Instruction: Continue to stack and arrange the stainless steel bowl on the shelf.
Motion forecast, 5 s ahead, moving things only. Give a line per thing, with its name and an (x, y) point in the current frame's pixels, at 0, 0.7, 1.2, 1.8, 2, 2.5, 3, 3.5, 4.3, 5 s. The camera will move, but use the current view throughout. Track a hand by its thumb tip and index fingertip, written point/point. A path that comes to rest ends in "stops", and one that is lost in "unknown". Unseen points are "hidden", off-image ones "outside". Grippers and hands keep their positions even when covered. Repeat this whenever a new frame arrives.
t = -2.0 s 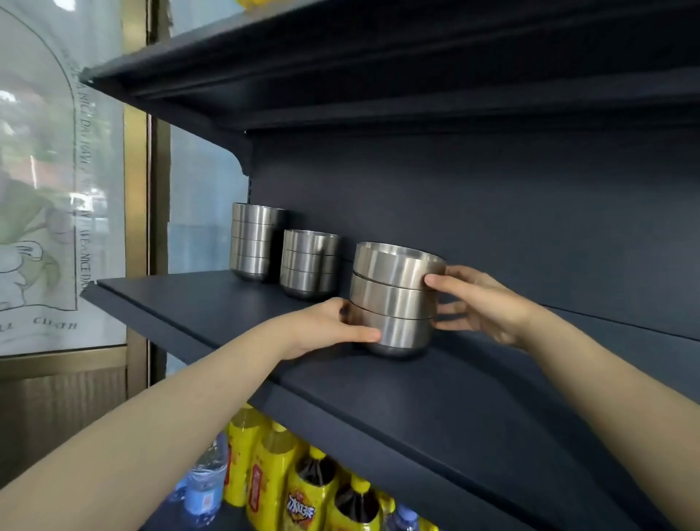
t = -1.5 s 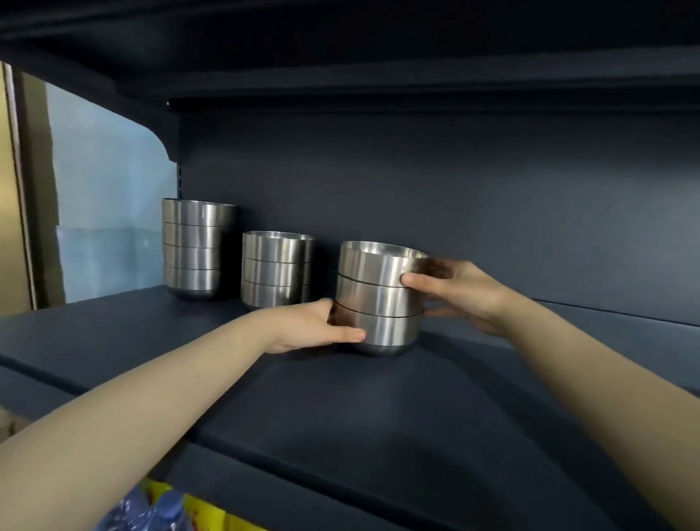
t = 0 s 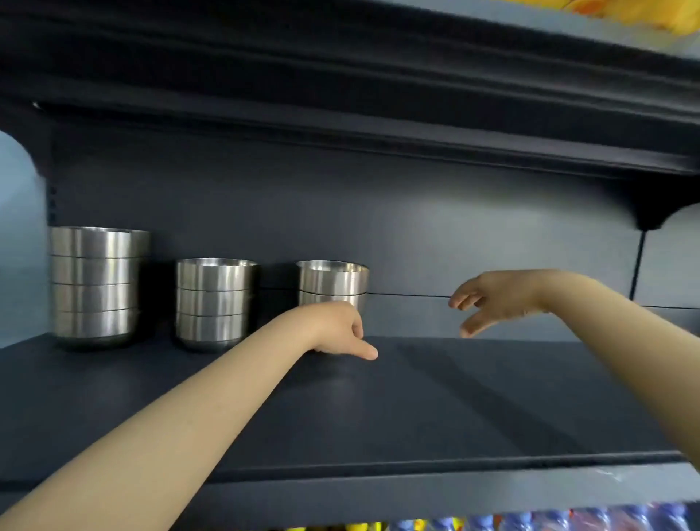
left hand: (376, 351)/(353, 346) outside outside outside outside outside outside outside outside outside
right hand: (457, 332)/(449, 305) outside outside outside outside outside outside outside outside outside

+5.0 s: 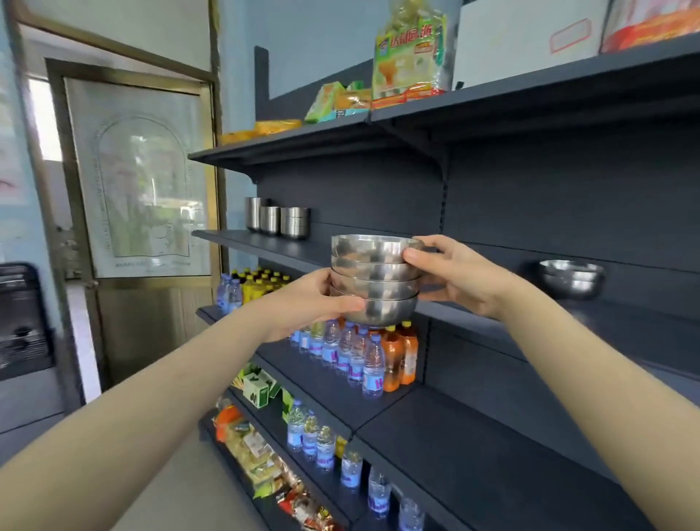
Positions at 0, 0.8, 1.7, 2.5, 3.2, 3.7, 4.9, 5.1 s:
stack of four rounded steel bowls: (375, 278) (288, 233) (297, 224) (307, 228) (315, 228) (306, 225) hidden hidden
left hand: (362, 307)/(357, 293) (279, 245)/(280, 236) (288, 230)/(290, 226) (301, 234)/(307, 234) (306, 234)/(312, 232) (294, 238)/(299, 234) (413, 306)/(458, 286) (524, 340)/(564, 320)
right hand: (405, 256)/(404, 244) (298, 223)/(303, 212) (298, 216)/(312, 215) (304, 219)/(316, 220) (320, 227)/(327, 222) (309, 233)/(324, 223) (404, 365)/(479, 341) (553, 412)/(656, 389)

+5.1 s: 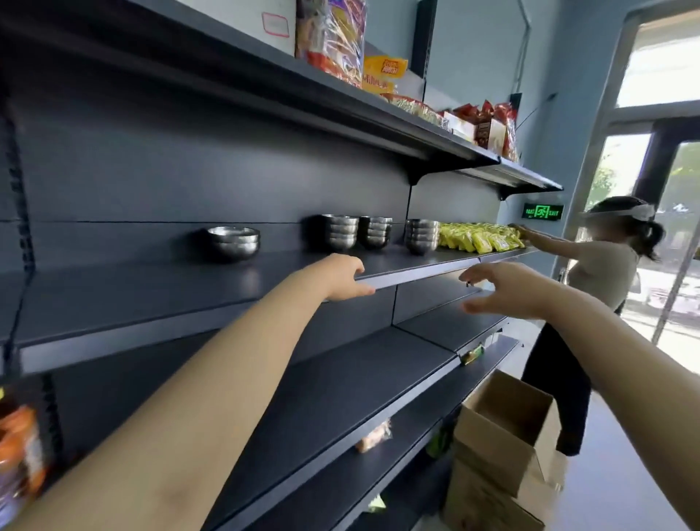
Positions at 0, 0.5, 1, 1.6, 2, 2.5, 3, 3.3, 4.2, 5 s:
stack of four rounded steel bowls: (421, 235) (421, 235) (421, 235) (423, 236) (421, 235) (423, 235) (423, 235) (424, 235) (367, 231) (82, 295)
left hand: (373, 290)/(361, 269) (411, 268)/(399, 257) (436, 252)/(407, 239) (421, 244)/(409, 239) (417, 242)/(412, 240) (418, 239)/(416, 237) (422, 247)/(416, 241) (420, 248)/(415, 241) (373, 248)/(366, 241) (122, 347)/(82, 335)
right hand: (458, 308)/(457, 278) (451, 261)/(457, 245) (438, 230)/(448, 216) (434, 229)/(421, 220) (433, 228)/(417, 223) (435, 227)/(420, 222) (442, 225)/(422, 221) (444, 227)/(427, 229) (385, 220)/(372, 221) (163, 260)/(107, 264)

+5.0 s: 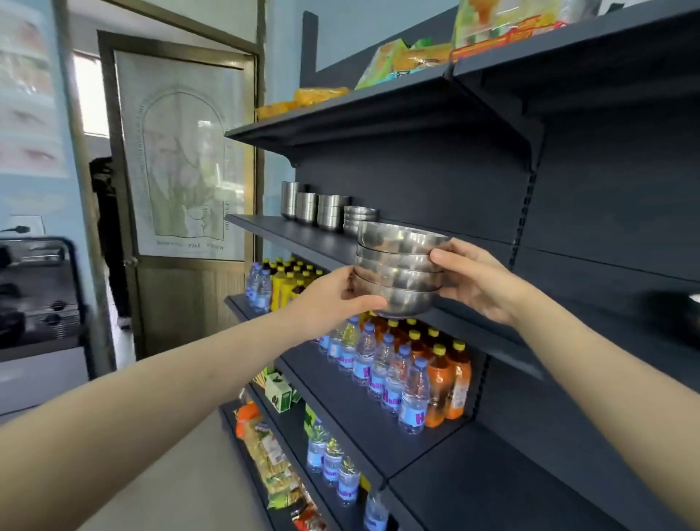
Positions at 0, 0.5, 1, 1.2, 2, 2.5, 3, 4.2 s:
stack of four rounded steel bowls: (399, 268) (403, 233) (384, 239) (372, 232) (384, 226) (383, 226) (381, 225) (375, 222)
left hand: (387, 302)/(380, 285) (393, 257)/(388, 247) (369, 256)/(370, 249) (362, 246)/(365, 245) (377, 241)/(384, 239) (376, 241)/(385, 238) (376, 241)/(384, 239) (367, 230)/(371, 229)
right hand: (428, 258)/(420, 256) (418, 224)/(421, 221) (395, 230)/(397, 229) (381, 227)/(386, 224) (386, 221)/(396, 220) (389, 223)/(399, 222) (387, 221)/(396, 218) (401, 227)/(420, 222)

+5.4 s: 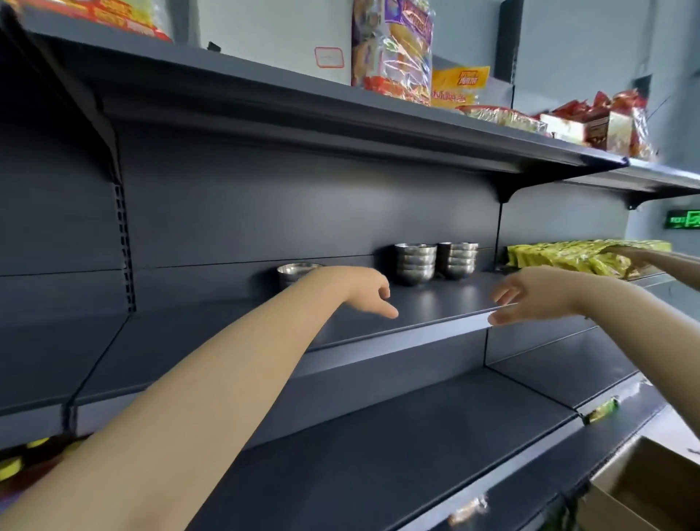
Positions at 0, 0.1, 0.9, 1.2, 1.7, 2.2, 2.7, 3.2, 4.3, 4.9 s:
stack of four rounded steel bowls: (458, 259) (458, 259) (458, 259) (458, 259) (459, 259) (460, 259) (459, 259) (460, 259) (419, 253) (217, 288)
left hand: (399, 310)/(385, 297) (414, 300)/(400, 290) (468, 276)/(447, 274) (475, 273)/(439, 259) (467, 271)/(447, 264) (464, 272)/(449, 267) (467, 271)/(448, 264) (467, 272)/(450, 270) (433, 277)/(418, 270) (236, 333)/(207, 317)
right hand: (487, 320)/(489, 303) (488, 307)/(490, 292) (502, 268)/(500, 258) (481, 253)/(479, 236) (474, 249)/(465, 240) (478, 247)/(465, 239) (481, 246)/(464, 239) (480, 249)/(468, 244) (459, 241)/(435, 233) (288, 268)/(250, 250)

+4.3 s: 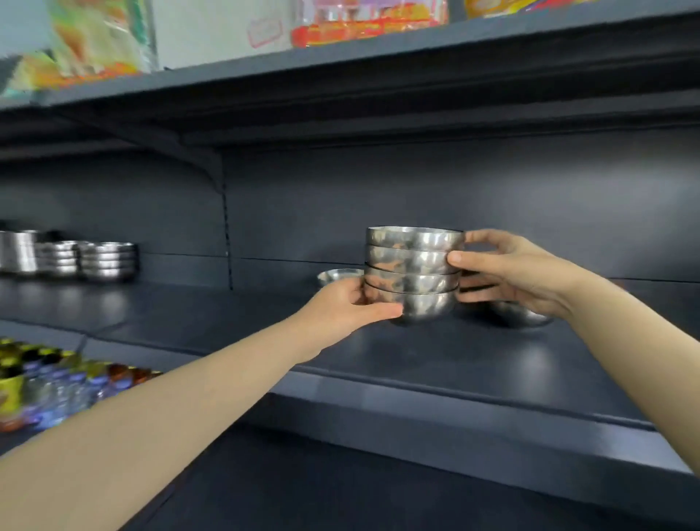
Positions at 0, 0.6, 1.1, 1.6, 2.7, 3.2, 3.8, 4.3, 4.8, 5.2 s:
stack of four rounded steel bowls: (412, 273) (120, 277) (122, 261) (137, 273) (167, 266) (166, 263) (166, 263) hidden hidden hidden
left hand: (399, 313)/(395, 298) (82, 315)/(91, 297) (95, 286)/(100, 274) (106, 293)/(115, 283) (131, 280)/(152, 277) (113, 276)/(139, 265) (207, 331)/(249, 305) (399, 342)/(412, 315) (485, 319)/(472, 303) (520, 308)/(482, 299)
right hand: (454, 260)/(448, 242) (121, 266)/(151, 247) (118, 249)/(144, 238) (130, 264)/(151, 254) (152, 260)/(178, 252) (157, 280)/(188, 262) (269, 356)/(326, 301) (481, 355)/(513, 314) (558, 313)/(585, 282) (531, 293)/(555, 255)

